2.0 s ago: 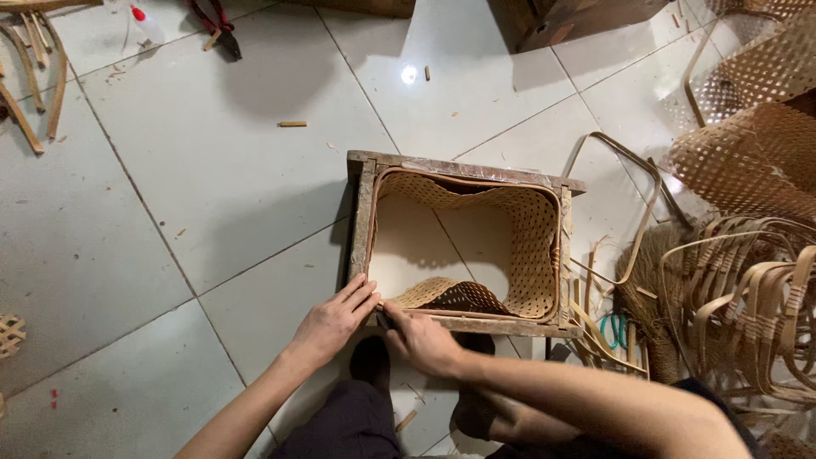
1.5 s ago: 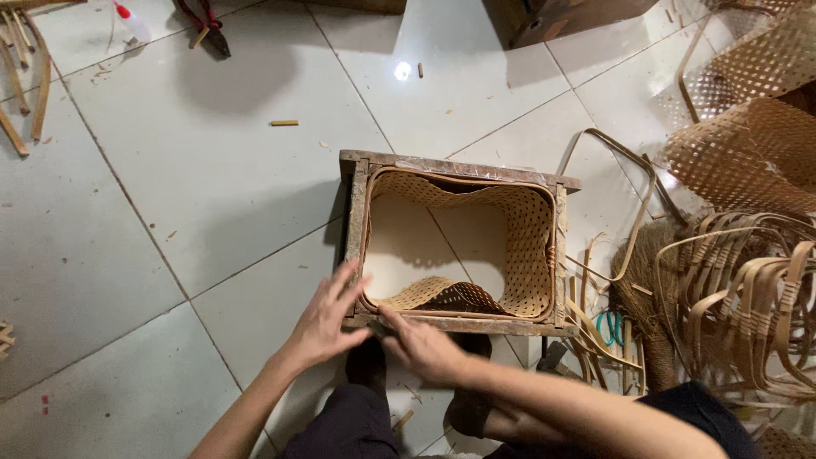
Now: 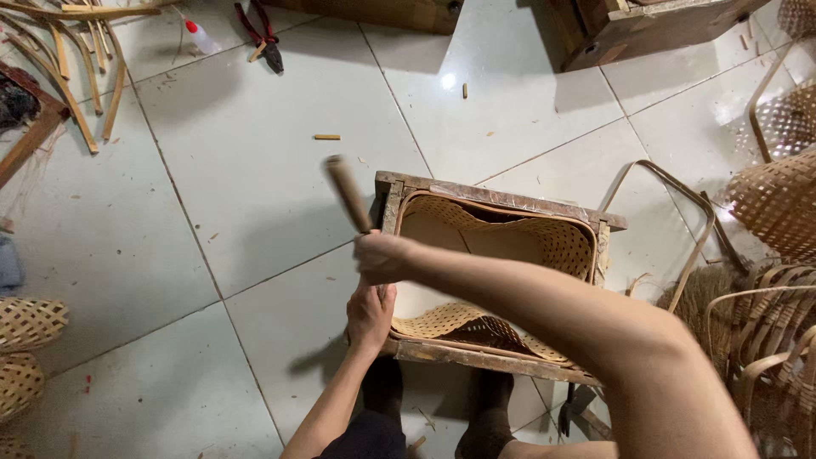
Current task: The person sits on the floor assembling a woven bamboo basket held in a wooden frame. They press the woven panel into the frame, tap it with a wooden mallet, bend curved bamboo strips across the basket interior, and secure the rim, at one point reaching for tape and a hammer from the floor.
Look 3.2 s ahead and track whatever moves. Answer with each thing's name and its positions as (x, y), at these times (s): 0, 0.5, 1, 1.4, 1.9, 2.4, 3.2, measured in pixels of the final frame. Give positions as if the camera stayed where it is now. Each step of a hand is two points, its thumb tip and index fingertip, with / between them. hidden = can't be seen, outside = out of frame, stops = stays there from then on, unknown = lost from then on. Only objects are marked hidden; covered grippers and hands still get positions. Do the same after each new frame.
wooden-handled knife: (361, 221) (417, 193) (394, 195) (396, 185) (603, 241) (421, 205) (382, 200)
left hand: (392, 282)/(380, 270) (393, 279)/(370, 257) (391, 281)/(370, 258) (385, 276)/(365, 256) (383, 265)/(357, 240) (388, 272)/(360, 245) (394, 274)/(372, 258)
right hand: (382, 260)/(391, 255) (401, 245)/(400, 238) (387, 244)/(394, 242) (390, 231)/(394, 220) (521, 240)/(512, 229) (387, 263)/(390, 256) (375, 263)/(380, 255)

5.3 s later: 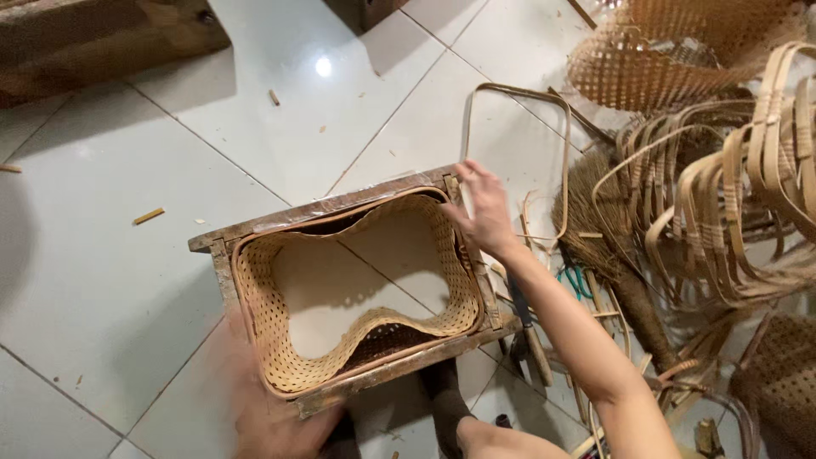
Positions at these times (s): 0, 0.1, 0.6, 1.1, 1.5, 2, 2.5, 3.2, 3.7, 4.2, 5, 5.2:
woven bamboo panel: (360, 291) (360, 291) (368, 298) (378, 289) (378, 289) (378, 289) (378, 289) (390, 285) (386, 290) (380, 294) stops
right hand: (450, 208)/(462, 168) (432, 209)/(436, 159) (451, 198)/(434, 165) (453, 208)/(439, 161) (448, 213)/(447, 157) (470, 196)/(449, 160) (416, 234)/(410, 214) (408, 353)/(387, 342) (405, 367)/(381, 346) (381, 246)/(390, 230) (346, 246)/(347, 240) (351, 250)/(345, 241)

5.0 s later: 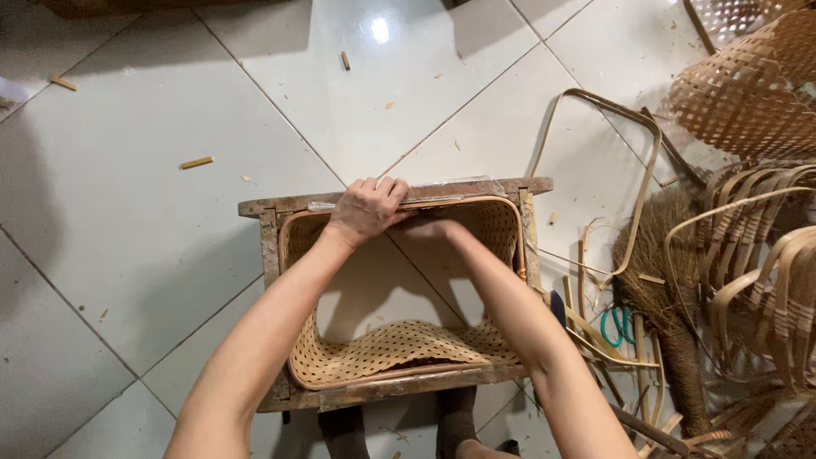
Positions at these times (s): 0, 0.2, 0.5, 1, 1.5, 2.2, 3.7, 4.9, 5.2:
bent bamboo strip hoop: (593, 181) (593, 181) (593, 181) (580, 183) (752, 140) (430, 271) (412, 271) (402, 272) (405, 268)
left hand: (404, 219)/(395, 189) (404, 220)/(397, 189) (402, 217)/(396, 190) (373, 247)/(364, 215) (448, 286)/(448, 249) (465, 333)/(469, 325) (503, 276)/(503, 245) (389, 231)/(391, 234) (388, 223)/(389, 226)
right hand: (379, 229)/(380, 222) (383, 235)/(378, 224) (382, 357)/(370, 345) (531, 240)/(535, 229) (770, 309)/(722, 306) (484, 210)/(481, 202) (517, 222)/(506, 203) (487, 276)/(477, 240) (445, 310)/(445, 298)

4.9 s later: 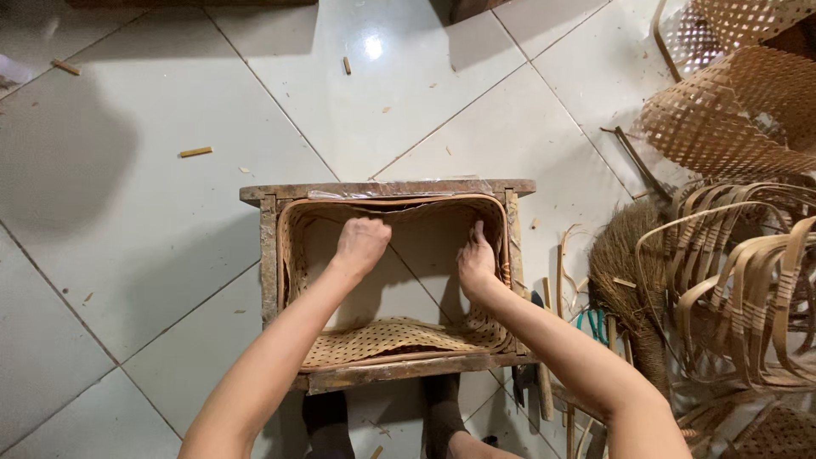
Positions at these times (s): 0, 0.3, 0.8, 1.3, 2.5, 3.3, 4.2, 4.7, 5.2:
wooden-handled knife: (542, 363) (542, 363) (542, 363) (542, 363) (542, 363) (542, 363) (534, 354) (538, 370) (522, 404)
left hand: (378, 234)/(380, 236) (378, 225)/(379, 228) (318, 330)/(317, 316) (328, 318)/(323, 313) (396, 332)/(396, 329) (399, 368)/(399, 351) (398, 372)/(399, 343) (399, 353)/(407, 338) (403, 350)/(403, 338)
right hand: (471, 282)/(462, 247) (430, 314)/(430, 302) (398, 320)/(406, 318) (404, 304)/(404, 303) (470, 325)/(482, 332) (435, 341)/(430, 325) (531, 325)/(516, 297) (447, 354)/(442, 337) (446, 371)/(440, 332)

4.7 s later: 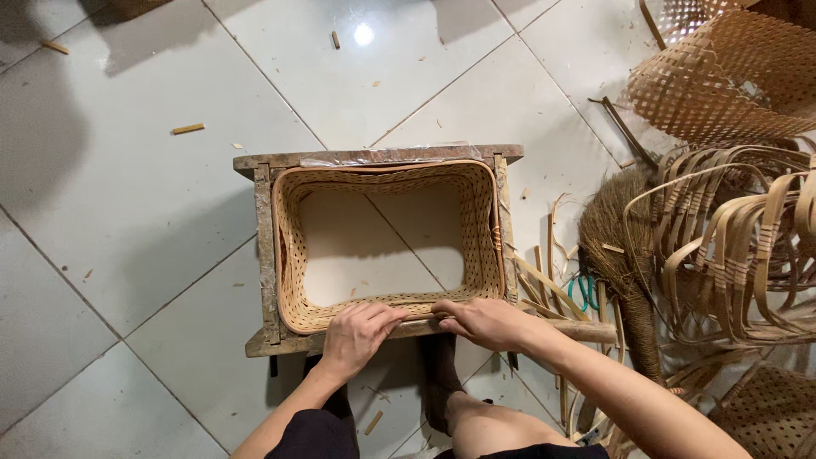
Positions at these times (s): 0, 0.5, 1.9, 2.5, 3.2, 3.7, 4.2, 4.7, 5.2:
wooden-handled knife: (529, 328) (515, 360) (474, 331) (476, 347) (486, 142) (480, 114) (529, 155) (512, 331) (512, 331)
left hand: (397, 325)/(404, 311) (400, 322)/(400, 311) (334, 348)/(339, 316) (340, 351)/(342, 319) (379, 186)/(381, 166) (367, 181)/(376, 167) (369, 177)/(370, 166) (382, 265)/(391, 226) (381, 314)/(396, 295)
right hand: (443, 324)/(438, 309) (443, 341)/(436, 304) (390, 325)/(377, 313) (407, 339)/(381, 306) (426, 165)/(429, 158) (405, 167)/(426, 164) (459, 153)/(470, 158) (512, 269)/(512, 272) (772, 273)/(791, 275)

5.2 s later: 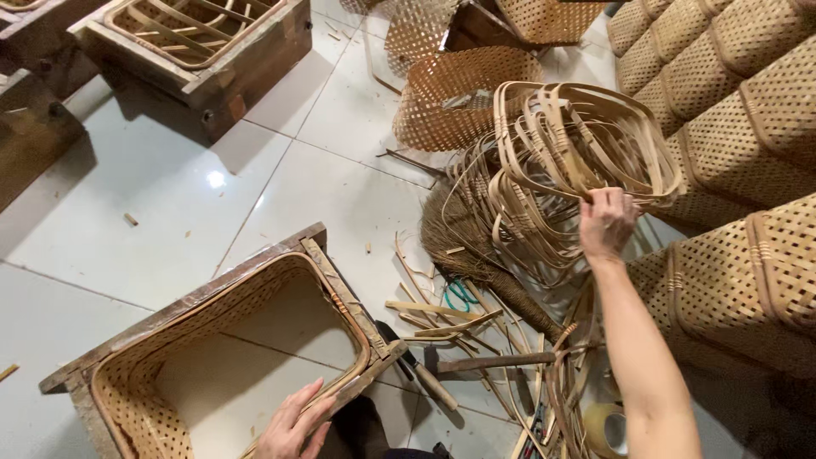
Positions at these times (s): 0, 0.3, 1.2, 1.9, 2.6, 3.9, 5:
wooden-handled knife: (416, 366) (416, 366) (424, 355) (392, 308) (413, 319) (433, 310) (410, 329)
bent bamboo strip hoop: (593, 143) (683, 124) (291, 291) (297, 292) (282, 292) (295, 294) (294, 292)
left hand: (325, 423)/(328, 397) (332, 415)/(337, 389) (340, 357)/(345, 332) (338, 359)/(343, 339) (331, 352)/(336, 328) (340, 371)/(347, 351) (345, 364)/(349, 345)
right hand: (583, 197)/(592, 191) (584, 196)/(594, 199) (419, 348)/(413, 328) (390, 305)/(387, 312) (416, 307)/(398, 276) (439, 268)/(415, 281) (372, 334)/(385, 302)

